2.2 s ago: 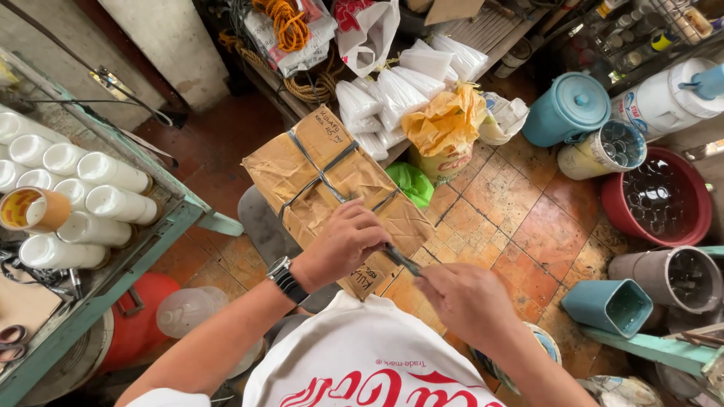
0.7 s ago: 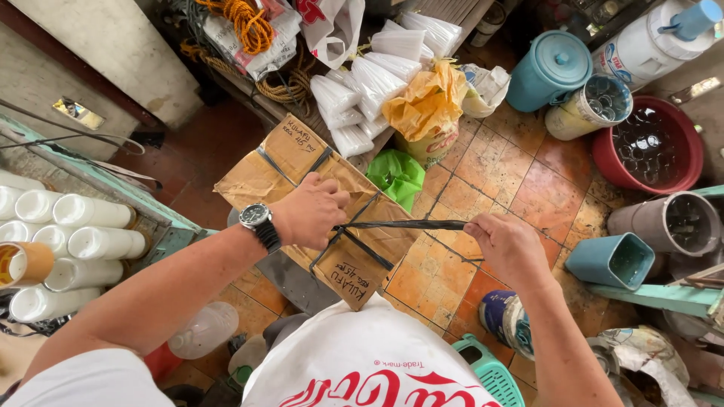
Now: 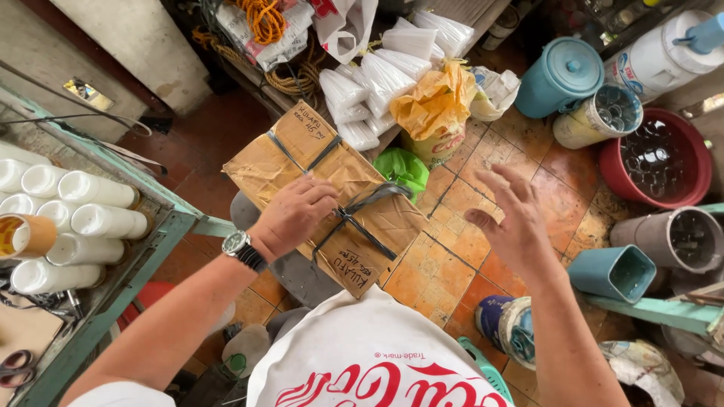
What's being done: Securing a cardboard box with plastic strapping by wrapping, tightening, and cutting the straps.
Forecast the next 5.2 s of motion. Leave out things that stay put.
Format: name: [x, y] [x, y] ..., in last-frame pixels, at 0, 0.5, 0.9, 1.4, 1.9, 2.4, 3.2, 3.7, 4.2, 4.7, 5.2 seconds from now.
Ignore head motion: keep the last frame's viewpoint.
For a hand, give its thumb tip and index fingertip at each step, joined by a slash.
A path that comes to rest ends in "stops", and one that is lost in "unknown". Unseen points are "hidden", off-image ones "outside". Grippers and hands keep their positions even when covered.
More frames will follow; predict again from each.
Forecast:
black plastic strap: [353, 207] [344, 230] [375, 267] [417, 250] [429, 253] [430, 257] [374, 233] [362, 213] [373, 226] [369, 235] [377, 233]
left hand: [340, 214]/[333, 209] [365, 286]/[357, 299] [424, 325]/[428, 333] [413, 292]/[426, 284] [391, 260]/[404, 225] [434, 256]/[436, 268] [431, 270]/[435, 281] [361, 233]/[367, 234] [357, 216]/[358, 220] [360, 224]/[353, 226] [366, 229]/[363, 224]
right hand: [464, 208]/[479, 170] [423, 252]/[415, 244] [387, 263]/[362, 233] [445, 261]/[435, 275] [512, 281]/[506, 301] [546, 325]/[546, 314] [367, 218]/[362, 211] [385, 217]/[375, 217] [385, 232]/[382, 234] [372, 239]/[365, 238] [376, 240]/[369, 242]

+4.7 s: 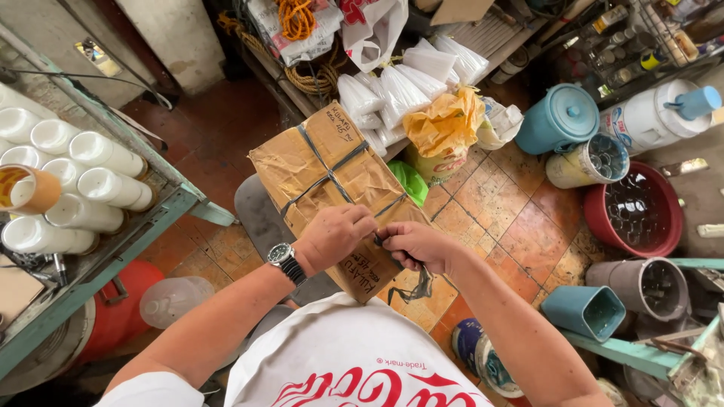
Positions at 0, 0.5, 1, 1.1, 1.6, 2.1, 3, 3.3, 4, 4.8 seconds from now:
black plastic strap: [381, 241] [387, 240] [405, 244] [416, 245] [357, 227] [348, 189] [380, 183] [381, 189] [369, 194] [364, 188]
left hand: [375, 229]/[367, 230] [377, 235]/[374, 230] [374, 234]/[372, 236] [372, 233]/[374, 238] [337, 229]/[339, 242] [340, 183]/[351, 194] [375, 200]/[367, 207] [370, 195]/[367, 203] [376, 207]/[371, 205] [357, 201]/[361, 204]
right hand: [384, 245]/[377, 244] [385, 247]/[378, 248] [443, 256]/[428, 243] [481, 253]/[464, 243] [531, 87]/[535, 53] [346, 201]/[339, 158] [451, 172]/[446, 177] [411, 203]/[411, 188] [364, 174]/[384, 174] [375, 193]/[382, 170]

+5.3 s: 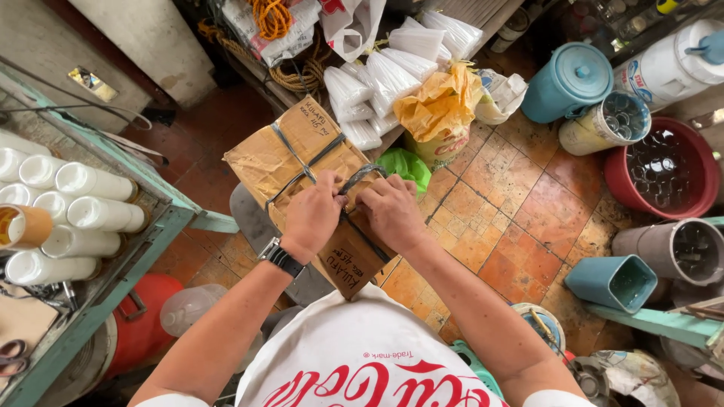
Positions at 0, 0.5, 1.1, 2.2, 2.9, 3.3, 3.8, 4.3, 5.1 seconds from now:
black plastic strap: [348, 184] [344, 185] [326, 198] [332, 207] [334, 213] [336, 214] [336, 214] [336, 207] [338, 206]
left hand: [347, 199]/[339, 184] [335, 197]/[334, 192] [324, 202]/[325, 199] [326, 210]/[328, 200] [325, 216]/[331, 211] [326, 216]/[333, 212] [327, 217]/[334, 215] stops
right hand: [357, 209]/[364, 206] [339, 216]/[347, 210] [336, 201]/[332, 187] [340, 204]/[339, 209] [349, 213]/[341, 216] [349, 206]/[340, 198] [346, 200]/[347, 201] [339, 220]/[343, 214] [338, 219]/[343, 221]

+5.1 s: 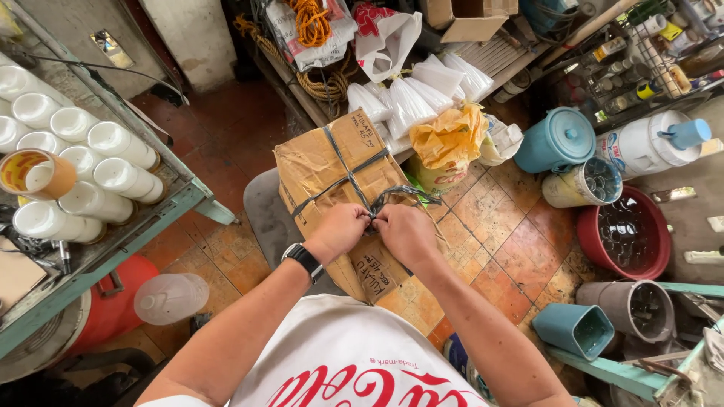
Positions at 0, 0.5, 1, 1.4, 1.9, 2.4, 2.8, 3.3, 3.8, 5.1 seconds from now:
black plastic strap: [376, 210] [371, 213] [374, 217] [370, 215] [374, 217] [377, 238] [408, 272] [416, 278] [427, 291] [438, 292]
left hand: [367, 218]/[372, 222] [363, 216]/[366, 221] [365, 218]/[373, 221] [365, 218]/[372, 218] [368, 212]/[377, 216] [360, 214]/[370, 220] [368, 217]/[358, 229] [365, 226]/[365, 228] [372, 229]/[379, 225] [378, 234]/[389, 242]
right hand: [376, 223]/[379, 225] [378, 220]/[386, 223] [386, 216]/[387, 221] [372, 230]/[367, 216] [381, 221]/[376, 217] [389, 295]/[401, 289] [461, 345]/[459, 357] [495, 333]/[484, 355] [523, 354]/[510, 381] [527, 365]/[508, 377]

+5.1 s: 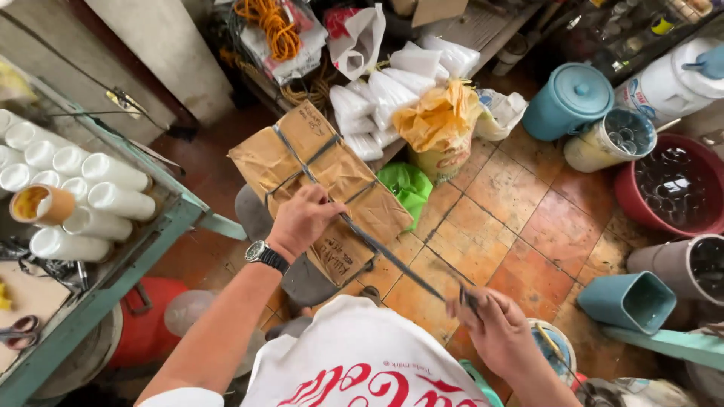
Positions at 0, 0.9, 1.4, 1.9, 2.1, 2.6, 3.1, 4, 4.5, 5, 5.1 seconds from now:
brown cardboard box: [320, 192] [302, 195] [297, 208] [301, 216] [309, 216] [314, 202] [317, 204] [317, 210] [302, 212] [294, 204] [290, 202]
black plastic strap: [390, 257] [357, 256] [368, 257] [360, 251] [372, 252] [344, 266] [347, 263] [284, 292] [230, 291] [239, 261] [254, 258]
left hand: [331, 212]/[343, 218] [359, 264]/[363, 259] [392, 275]/[378, 281] [395, 285]/[388, 287] [398, 274]/[399, 280] [332, 273]/[346, 279] [333, 280]/[346, 284] [217, 385]/[214, 386] [90, 391]/[96, 386] [76, 337]/[82, 329] [104, 336]/[109, 330]
right hand: [481, 314]/[470, 332] [331, 217]/[323, 205] [324, 213]/[321, 209] [339, 199]/[324, 193] [336, 206]/[320, 207] [325, 206]/[321, 210] [323, 207]/[319, 210] [335, 190]/[327, 196] [338, 189]/[329, 196] [336, 187]/[329, 185] [337, 184]/[329, 183]

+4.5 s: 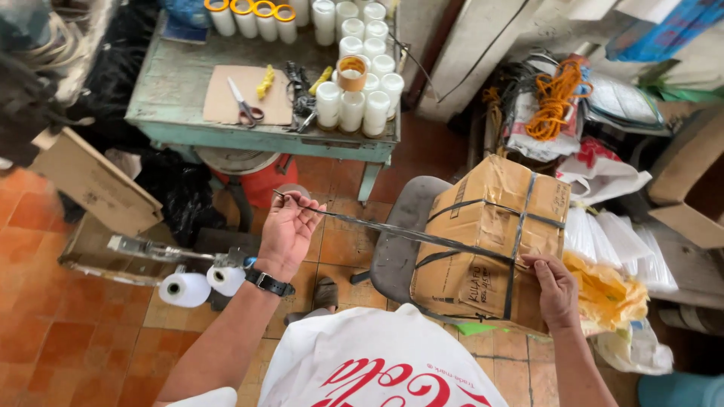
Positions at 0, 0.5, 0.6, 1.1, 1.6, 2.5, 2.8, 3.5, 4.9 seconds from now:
brown cardboard box: [492, 243] [494, 233] [495, 230] [510, 224] [500, 224] [506, 220] stops
black plastic strap: [407, 234] [419, 222] [419, 229] [407, 251] [404, 241] [427, 203] [433, 216] [460, 238] [458, 232]
left hand: [290, 192]/[297, 193] [306, 156]/[313, 156] [306, 169]/[313, 170] [292, 210]/[300, 209] [307, 185]/[312, 186] [403, 148]/[411, 148] [422, 164]/[427, 166] [436, 191]/[439, 194] [449, 198]/[453, 188]
right hand: [537, 260]/[522, 256] [535, 257]/[531, 250] [541, 257]/[534, 249] [536, 248]/[529, 240] [513, 253]/[514, 241] [421, 167]/[415, 176] [427, 179]/[422, 188] [459, 197]/[453, 196] [462, 200]/[452, 207]

